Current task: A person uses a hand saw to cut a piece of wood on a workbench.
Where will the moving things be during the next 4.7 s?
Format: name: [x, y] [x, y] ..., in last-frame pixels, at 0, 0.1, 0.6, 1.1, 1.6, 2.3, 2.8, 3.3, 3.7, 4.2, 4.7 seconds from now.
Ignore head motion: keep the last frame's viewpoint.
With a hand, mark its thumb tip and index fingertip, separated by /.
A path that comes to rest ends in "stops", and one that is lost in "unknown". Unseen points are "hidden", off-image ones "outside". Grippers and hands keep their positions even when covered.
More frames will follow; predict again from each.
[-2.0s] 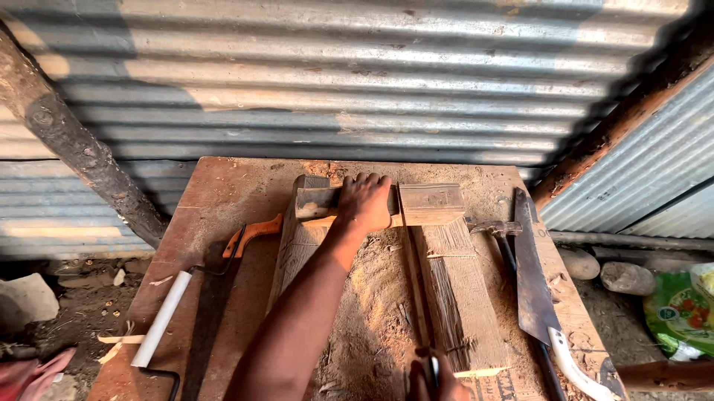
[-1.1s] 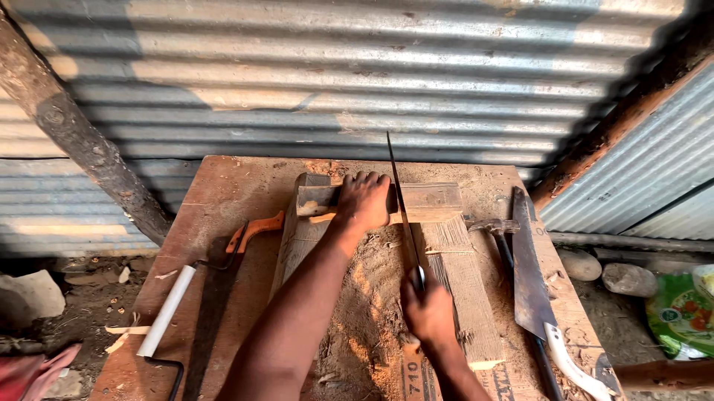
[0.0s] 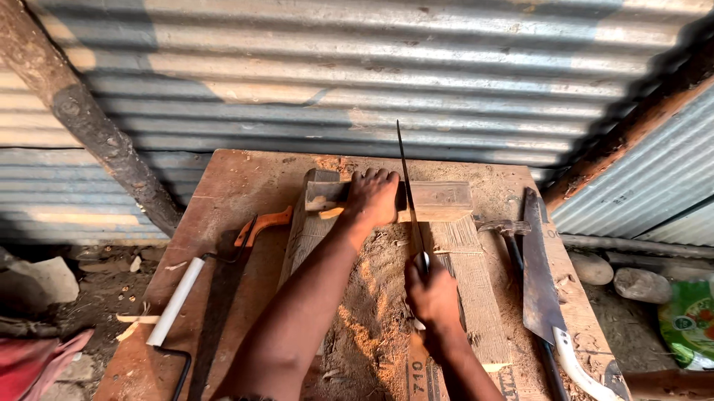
hand saw with grey handle: [414, 225] [414, 242] [413, 227] [451, 297] [431, 270] [419, 285] [412, 268] [408, 248] [416, 295] [411, 281] [409, 275]
short wooden block: [387, 200] [387, 200] [388, 200] [390, 204] [387, 227] [388, 227] [386, 229] stops
left hand: [385, 206]/[394, 179] [383, 204]/[393, 180] [384, 207]/[391, 181] [386, 216]/[391, 188] [380, 236]/[395, 213] [397, 249]/[384, 198] [392, 216]/[386, 203] [393, 224]/[388, 210] [397, 219]/[385, 201] stops
right hand: [412, 264]/[411, 270] [414, 274]/[415, 279] [410, 263]/[407, 271] [443, 375]/[463, 353] [427, 345]/[434, 311] [419, 339]/[430, 304] [410, 303]/[422, 275] [404, 288]/[417, 260] [414, 359]/[427, 327] [408, 342]/[416, 306] [408, 331]/[417, 300]

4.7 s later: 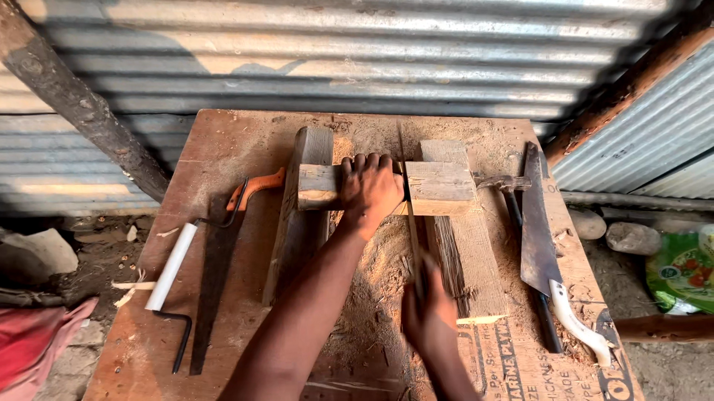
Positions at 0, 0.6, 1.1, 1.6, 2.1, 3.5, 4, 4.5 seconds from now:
hand saw with grey handle: [413, 228] [415, 237] [415, 224] [411, 206] [409, 197] [421, 263] [415, 237] [413, 223]
right hand: [411, 283]/[421, 252] [412, 297]/[424, 269] [417, 270]/[421, 247] [408, 246]/[416, 233] [406, 234]/[414, 226] [419, 326]/[428, 308] [410, 294]/[413, 279] [413, 269]/[416, 255]

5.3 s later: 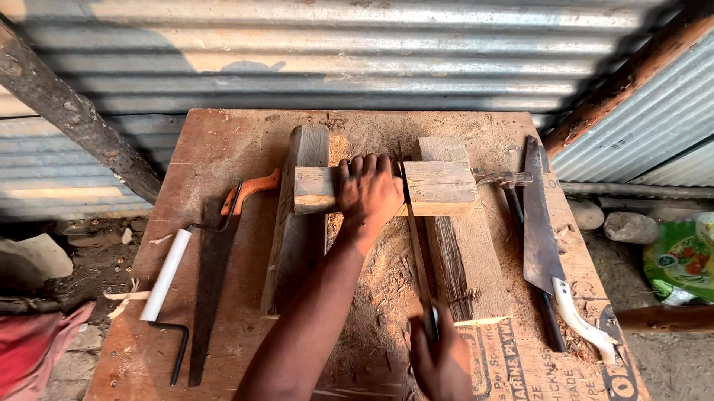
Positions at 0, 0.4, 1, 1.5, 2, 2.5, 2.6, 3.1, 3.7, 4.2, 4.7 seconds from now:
hand saw with grey handle: [417, 256] [413, 251] [413, 240] [411, 223] [408, 212] [410, 224] [409, 215] [412, 217] [409, 222] [411, 222] [415, 226]
right hand: [415, 320]/[421, 306] [413, 312]/[420, 289] [410, 303]/[421, 273] [405, 271]/[414, 241] [409, 254]/[416, 234] [409, 270]/[414, 256] [403, 262]/[410, 243] [409, 258]/[409, 257] [408, 264]/[411, 261] [409, 263]/[412, 250] [415, 269]/[417, 272]

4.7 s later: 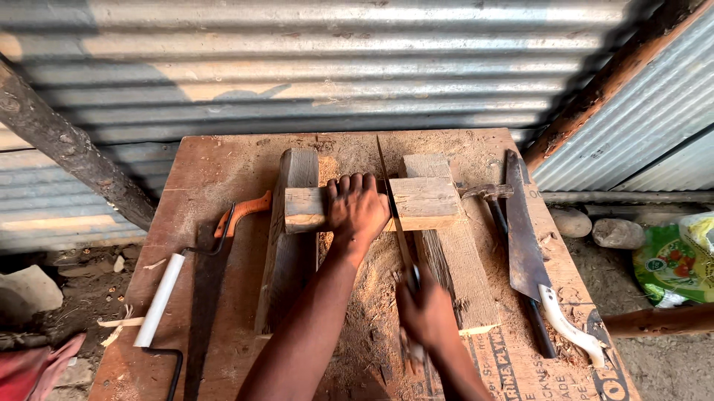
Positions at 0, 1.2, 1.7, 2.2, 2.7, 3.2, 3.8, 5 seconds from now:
hand saw with grey handle: [402, 239] [397, 223] [399, 234] [417, 270] [408, 231] [400, 237] [407, 233] [395, 217]
right hand: [403, 281]/[406, 284] [397, 256]/[401, 252] [401, 274]/[407, 253] [416, 341]/[430, 302] [408, 305]/[419, 251] [406, 291]/[426, 253] [415, 293]/[424, 254] [398, 257]/[409, 224]

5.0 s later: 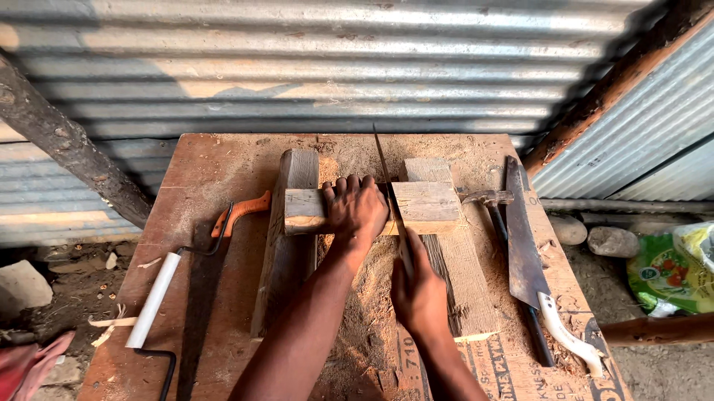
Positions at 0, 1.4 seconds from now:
hand saw with grey handle: [397, 221] [406, 265]
right hand: [399, 262]/[410, 229] [409, 332]/[423, 299]

